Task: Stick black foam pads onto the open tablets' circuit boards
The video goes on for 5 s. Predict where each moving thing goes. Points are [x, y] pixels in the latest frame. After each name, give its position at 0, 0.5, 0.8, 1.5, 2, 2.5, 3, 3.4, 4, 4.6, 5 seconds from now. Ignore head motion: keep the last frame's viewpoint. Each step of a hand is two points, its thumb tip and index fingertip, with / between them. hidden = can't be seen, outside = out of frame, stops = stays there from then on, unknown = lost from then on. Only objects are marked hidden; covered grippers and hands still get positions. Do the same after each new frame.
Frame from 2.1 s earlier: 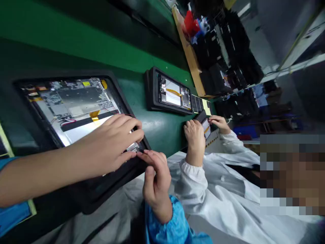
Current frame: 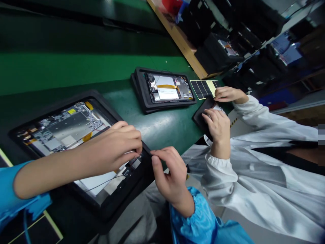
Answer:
left hand: [139, 149]/[136, 156] [133, 152]/[126, 163] [129, 152]/[120, 164] [129, 150]/[126, 163] [132, 150]/[130, 160] [129, 169]/[135, 163] [125, 178]/[138, 162] [129, 164]/[141, 153] outside [51, 146]/[37, 131] [47, 149]/[34, 132]
right hand: [155, 158]/[148, 156] [146, 150]/[144, 159] [145, 150]/[144, 159] [136, 160]/[135, 168] [116, 185]/[126, 160] [144, 163]/[134, 156] [143, 169]/[137, 155] [144, 154]/[137, 138] outside outside outside

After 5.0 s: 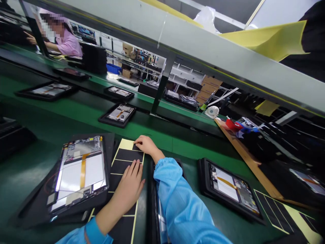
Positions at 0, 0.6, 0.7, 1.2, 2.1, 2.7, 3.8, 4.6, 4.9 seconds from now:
small black foam pad: hidden hidden hidden [142, 136] [167, 200] [156, 184] [197, 183] [193, 179] [199, 182]
left hand: [141, 177]/[143, 165] [142, 168]/[141, 157] [143, 159]/[141, 149] [141, 164]/[139, 154] [169, 202]/[163, 205] [166, 207]/[156, 190] [186, 193]/[196, 184] [193, 204]/[193, 182] [193, 203]/[199, 183]
right hand: [135, 144]/[134, 145] [132, 143]/[134, 141] [132, 142]/[134, 140] [136, 136]/[136, 136] [175, 195]/[176, 201] [190, 203]/[188, 206] [191, 218]/[200, 198] [187, 217]/[197, 195] [188, 217]/[200, 196]

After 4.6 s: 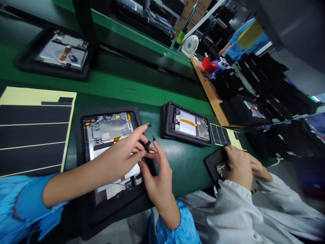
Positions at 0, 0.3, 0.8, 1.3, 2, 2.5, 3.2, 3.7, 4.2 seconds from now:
small black foam pad: [149, 125] [156, 126] [159, 128] [156, 118] [159, 118] [162, 130] [154, 113] stops
small black foam pad: [148, 143] [152, 144] [148, 138] [144, 134] [148, 136] [161, 163] [139, 148] [142, 151] [138, 147]
left hand: [146, 152]/[151, 128] [146, 149]/[157, 127] [141, 146]/[159, 127] [139, 136]/[155, 119] [141, 141]/[160, 122] [142, 141]/[162, 132] [137, 131]/[155, 117] stops
right hand: [142, 162]/[153, 141] [142, 162]/[156, 142] [142, 165]/[152, 147] [146, 163]/[147, 154] [154, 152]/[157, 156] [168, 162]/[165, 163] [140, 147]/[139, 148] [142, 150]/[143, 152] [139, 145]/[138, 147]

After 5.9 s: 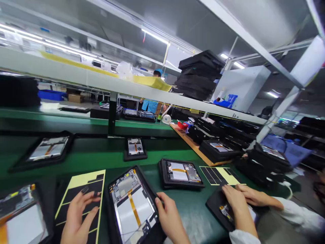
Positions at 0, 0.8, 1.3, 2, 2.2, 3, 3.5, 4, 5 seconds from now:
open tablet in black foam tray: [133, 205] [129, 151] [127, 134] stops
open tablet in black foam tray: [135, 147] [135, 147] [140, 147] [133, 187] [130, 196] stops
small black foam pad: [99, 194] [101, 195] [103, 196] [103, 196] [109, 200] [148, 201] [138, 193] [141, 200] [140, 186]
small black foam pad: hidden hidden hidden [103, 215] [107, 213] [126, 207] [135, 204] hidden hidden

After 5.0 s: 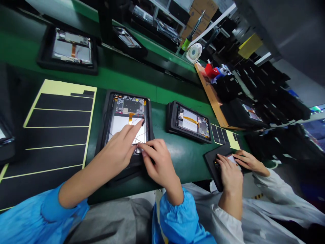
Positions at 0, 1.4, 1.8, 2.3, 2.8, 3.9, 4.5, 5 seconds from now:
small black foam pad: [143, 122] [149, 131] [150, 131] [153, 134] hidden hidden hidden hidden
left hand: [133, 141]/[143, 122] [135, 149]/[150, 131] [136, 148]/[151, 133] [137, 149]/[153, 136] [136, 147]/[146, 128] stops
right hand: [144, 152]/[134, 146] [150, 144]/[146, 142] [151, 134]/[147, 126] [155, 133]/[154, 133] [156, 146]/[154, 150] [147, 146]/[153, 138] [149, 153]/[144, 145] [152, 153]/[146, 143]

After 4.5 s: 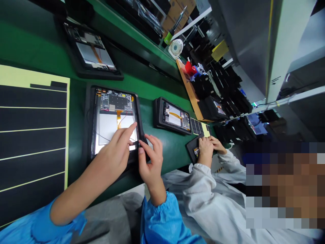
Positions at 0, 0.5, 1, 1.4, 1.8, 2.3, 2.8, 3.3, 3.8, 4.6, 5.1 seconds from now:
small black foam pad: hidden hidden hidden [121, 132] [120, 130] [125, 151] [134, 159] [138, 159] [162, 132] hidden hidden
left hand: [127, 143]/[137, 124] [128, 143]/[138, 125] [124, 143]/[135, 124] [117, 143]/[124, 124] [118, 142]/[121, 124] [120, 151]/[123, 130] [123, 163]/[135, 146] [127, 160]/[137, 141] [126, 134]/[127, 133] [143, 118]/[136, 123] [136, 117]/[137, 122]
right hand: [142, 149]/[136, 142] [144, 149]/[138, 140] [135, 152]/[130, 145] [133, 152]/[130, 144] [132, 151]/[127, 148] [125, 151]/[122, 147] [137, 161]/[135, 160] [145, 160]/[142, 162] [164, 140]/[166, 135] [139, 149]/[140, 137] [140, 150]/[140, 136]

